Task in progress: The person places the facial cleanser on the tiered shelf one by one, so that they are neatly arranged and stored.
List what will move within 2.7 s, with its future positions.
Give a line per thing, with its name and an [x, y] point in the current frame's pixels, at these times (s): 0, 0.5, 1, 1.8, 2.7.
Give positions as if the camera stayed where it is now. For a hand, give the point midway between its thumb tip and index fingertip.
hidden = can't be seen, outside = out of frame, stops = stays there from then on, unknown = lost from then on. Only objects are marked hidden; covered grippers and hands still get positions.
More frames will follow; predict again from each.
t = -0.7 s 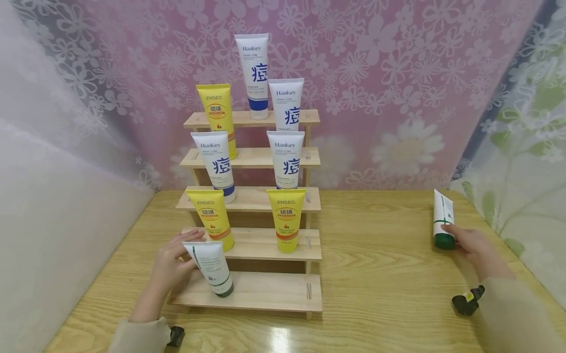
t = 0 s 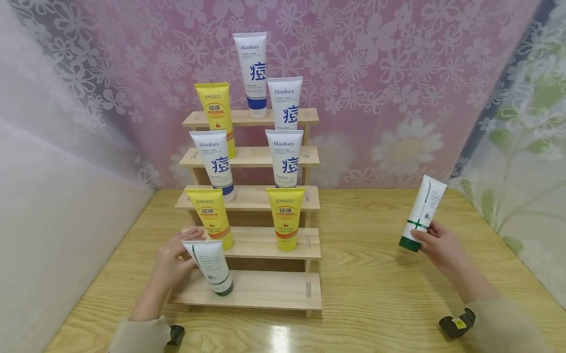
white cleanser tube with green cap: [422, 214] [403, 225] [375, 238] [298, 261] [289, 267]
right hand: [419, 223] [395, 233] [367, 245] [297, 269] [293, 273]

